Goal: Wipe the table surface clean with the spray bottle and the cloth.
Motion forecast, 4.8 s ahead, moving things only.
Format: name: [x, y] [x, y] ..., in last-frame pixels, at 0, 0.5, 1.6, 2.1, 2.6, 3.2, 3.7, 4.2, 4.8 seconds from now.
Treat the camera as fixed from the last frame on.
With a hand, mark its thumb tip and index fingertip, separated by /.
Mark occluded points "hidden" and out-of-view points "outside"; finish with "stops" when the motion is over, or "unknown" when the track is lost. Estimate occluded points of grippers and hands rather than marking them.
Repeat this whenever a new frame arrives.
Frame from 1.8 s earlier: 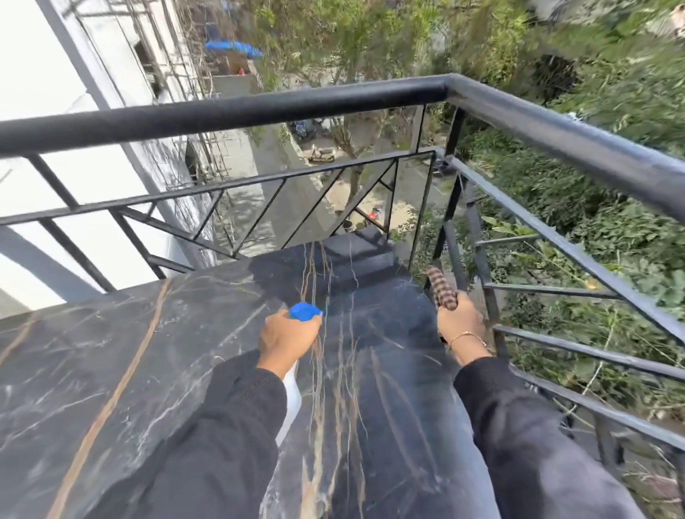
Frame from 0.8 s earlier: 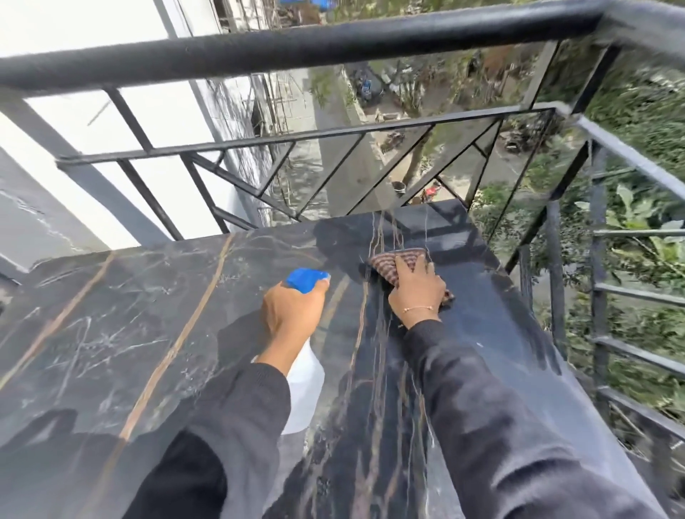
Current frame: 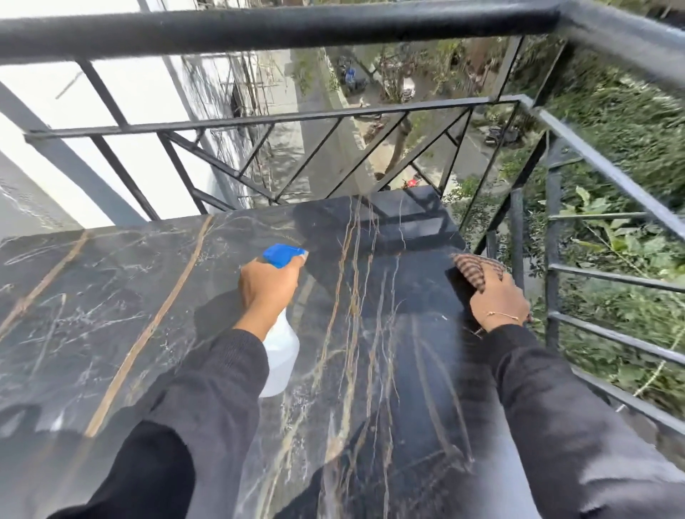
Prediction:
white spray bottle with blue nozzle: [280, 323] [278, 324] [290, 327] [359, 367] [473, 459] outside [302, 463] [302, 415] [304, 423]
brown checkered cloth: [481, 274] [327, 282] [326, 312] [535, 325] [652, 389] [556, 391] [510, 360] [343, 357] [535, 370]
left hand: [303, 251]/[290, 266] [297, 250]/[289, 271] [316, 254]/[305, 273] [400, 298]/[386, 299] [533, 381]/[491, 388] [374, 432]/[352, 451] [328, 360]/[307, 383] [336, 324]/[315, 343] [335, 327]/[321, 364]
right hand: [478, 293]/[485, 264] [335, 300]/[328, 267] [334, 336]/[321, 299] [547, 343]/[534, 317] [660, 416]/[638, 410] [574, 431]/[553, 383] [502, 387]/[506, 345] [336, 379]/[319, 341] [544, 401]/[539, 352]

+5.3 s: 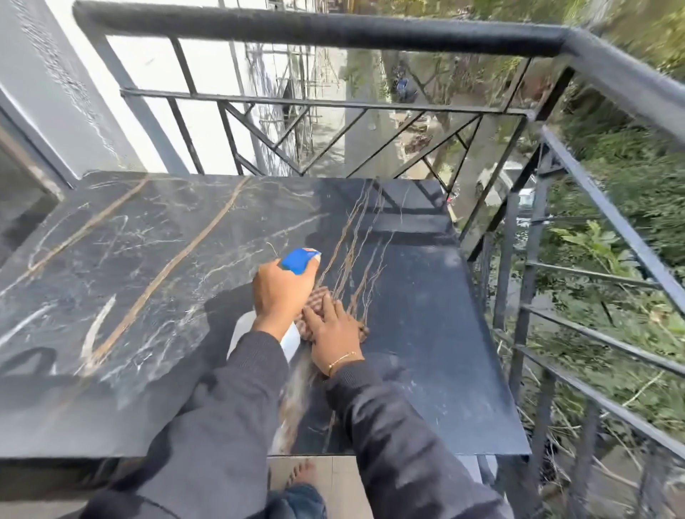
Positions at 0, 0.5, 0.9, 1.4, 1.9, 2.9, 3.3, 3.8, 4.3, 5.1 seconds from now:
white spray bottle with blue nozzle: [280, 319] [282, 316] [284, 317] [325, 361] [368, 478] [202, 480] [188, 467] [234, 454] [198, 430] [244, 242]
brown checkered cloth: [321, 312] [479, 336] [331, 333] [513, 364] [556, 404] [420, 389] [276, 412] [488, 414] [272, 376] [338, 225]
left hand: [315, 254]/[300, 279] [317, 255]/[303, 278] [325, 254]/[307, 278] [391, 303]/[375, 303] [443, 410]/[414, 399] [259, 386]/[246, 388] [245, 376]/[228, 393] [290, 368]/[270, 382] [245, 341]/[238, 351] [273, 177]/[271, 193]
right hand: [318, 337]/[311, 301] [477, 361]/[484, 324] [334, 359]/[326, 318] [526, 390]/[527, 363] [562, 440]/[552, 412] [398, 412]/[421, 375] [288, 444]/[280, 395] [477, 442]/[496, 402] [281, 408]/[283, 384] [331, 216]/[334, 212]

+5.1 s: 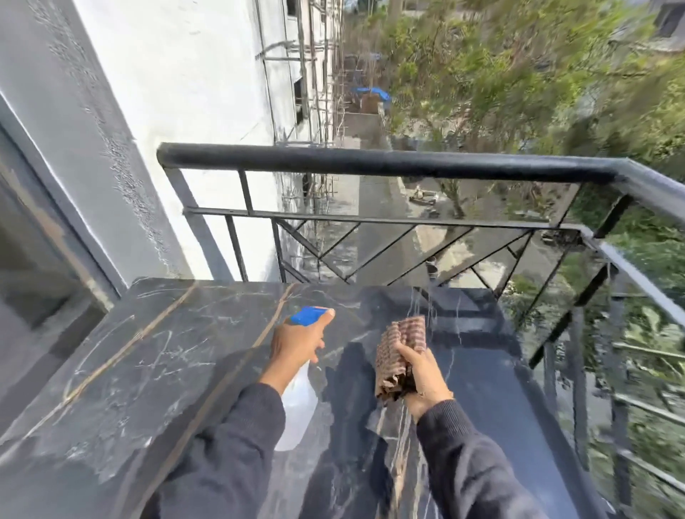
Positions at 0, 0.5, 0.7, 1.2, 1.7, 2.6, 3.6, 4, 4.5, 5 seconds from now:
white spray bottle with blue nozzle: [300, 380] [304, 334] [287, 334] [245, 337] [242, 306] [239, 310] [242, 311] [240, 346] [229, 343] [262, 403]
brown checkered cloth: [398, 356] [401, 317] [398, 316] [382, 325] [384, 303] [327, 299] [283, 323] [389, 334] [260, 328] [396, 351]
left hand: [333, 309]/[328, 322] [326, 280]/[315, 287] [311, 283]/[301, 299] [262, 281]/[255, 302] [259, 254]/[250, 267] [252, 254]/[247, 269] [258, 256]/[253, 273] [268, 288]/[262, 304] [246, 284]/[241, 307] [308, 350]/[299, 363]
right hand: [391, 347]/[392, 340] [394, 313]/[399, 305] [391, 313]/[397, 306] [378, 324]/[401, 309] [369, 312]/[398, 295] [330, 308]/[329, 295] [293, 329]/[280, 314] [389, 343]/[396, 330] [260, 326]/[259, 323] [398, 346]/[395, 349]

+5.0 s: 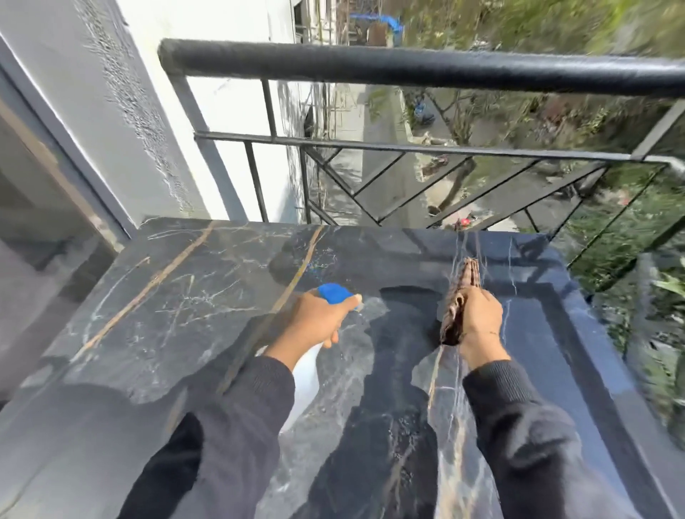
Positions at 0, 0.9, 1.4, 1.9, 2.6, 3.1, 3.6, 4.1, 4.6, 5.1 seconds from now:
white spray bottle with blue nozzle: [307, 355] [227, 352] [222, 350] [222, 354] [213, 354] [211, 354] [210, 352] [246, 444] outside outside
brown checkered cloth: [460, 300] [417, 307] [267, 295] [429, 322] [257, 322] [429, 352] [253, 332] [430, 359] [524, 438] [482, 469]
left hand: [358, 298]/[346, 313] [251, 272]/[246, 290] [241, 271]/[235, 293] [241, 274]/[241, 292] [229, 271]/[226, 301] [229, 273]/[227, 301] [229, 271]/[224, 302] [304, 358]/[299, 376] [334, 414]/[315, 454] [236, 412]/[211, 453]
right hand: [461, 294]/[461, 297] [411, 321]/[435, 307] [271, 310]/[270, 285] [426, 335]/[440, 316] [272, 325]/[256, 301] [435, 367]/[436, 346] [250, 334]/[253, 318] [433, 357]/[437, 359] [532, 431]/[526, 431] [497, 464]/[510, 404]

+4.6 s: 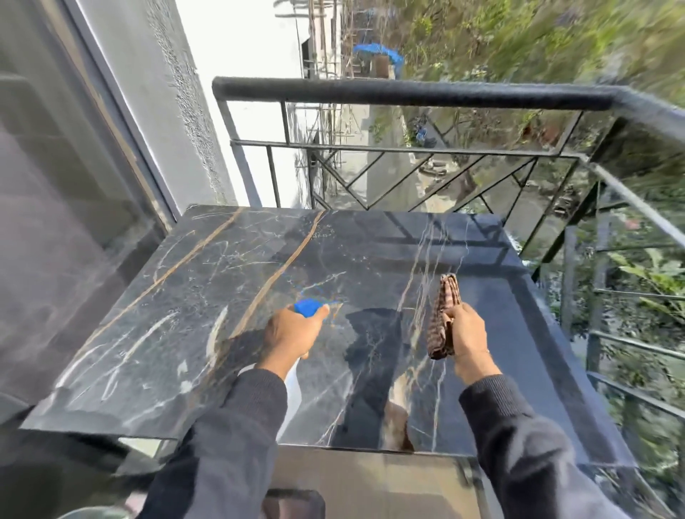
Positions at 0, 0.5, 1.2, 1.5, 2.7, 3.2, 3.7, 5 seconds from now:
white spray bottle with blue nozzle: [292, 369] [229, 369] [225, 326] [224, 326] [225, 326] [219, 330] [221, 333] [280, 487]
brown checkered cloth: [443, 316] [423, 348] [339, 278] [265, 276] [289, 287] [315, 318] [392, 349] [416, 380]
left hand: [326, 304]/[314, 330] [265, 304]/[249, 330] [242, 263]/[238, 280] [241, 263]/[235, 287] [247, 266]/[243, 287] [244, 268]/[238, 288] [251, 271]/[242, 290] [319, 399]/[305, 435]
right hand: [448, 312]/[443, 310] [432, 341]/[443, 308] [320, 294]/[341, 272] [259, 291]/[268, 266] [284, 304]/[302, 279] [316, 335]/[316, 303] [384, 368]/[404, 337] [410, 384]/[413, 359]

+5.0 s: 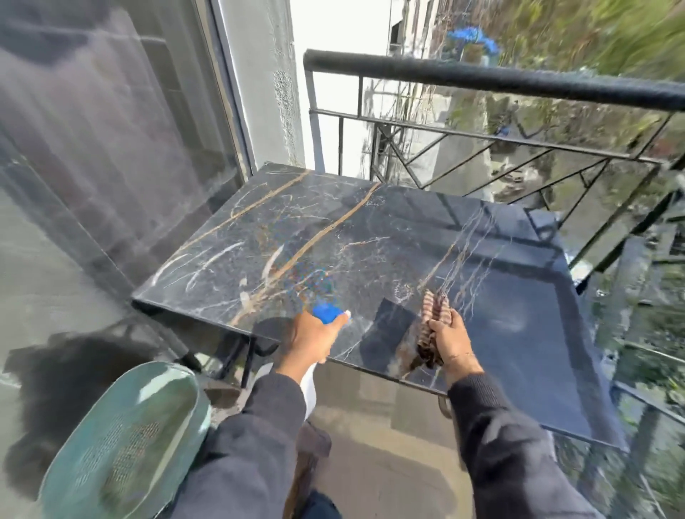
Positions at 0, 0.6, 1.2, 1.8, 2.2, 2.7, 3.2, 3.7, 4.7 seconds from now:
white spray bottle with blue nozzle: [306, 366] [258, 376] [224, 340] [224, 347] [240, 368] [203, 353] [224, 263] [288, 217] [323, 189]
brown checkered cloth: [432, 326] [410, 341] [343, 297] [337, 315] [403, 348] [282, 314] [299, 243] [369, 200] [402, 192]
left hand: [347, 314]/[332, 335] [291, 308]/[277, 337] [255, 279]/[248, 305] [257, 279]/[245, 303] [267, 292]/[260, 313] [227, 281]/[221, 304] [244, 211]/[241, 233] [306, 178]/[301, 194] [346, 157]/[338, 171]
right hand: [426, 326]/[434, 310] [409, 346]/[425, 325] [334, 313]/[361, 295] [340, 328]/[338, 300] [397, 369]/[418, 336] [275, 331]/[292, 301] [294, 237]/[292, 230] [367, 193]/[365, 191] [402, 182]/[411, 184]

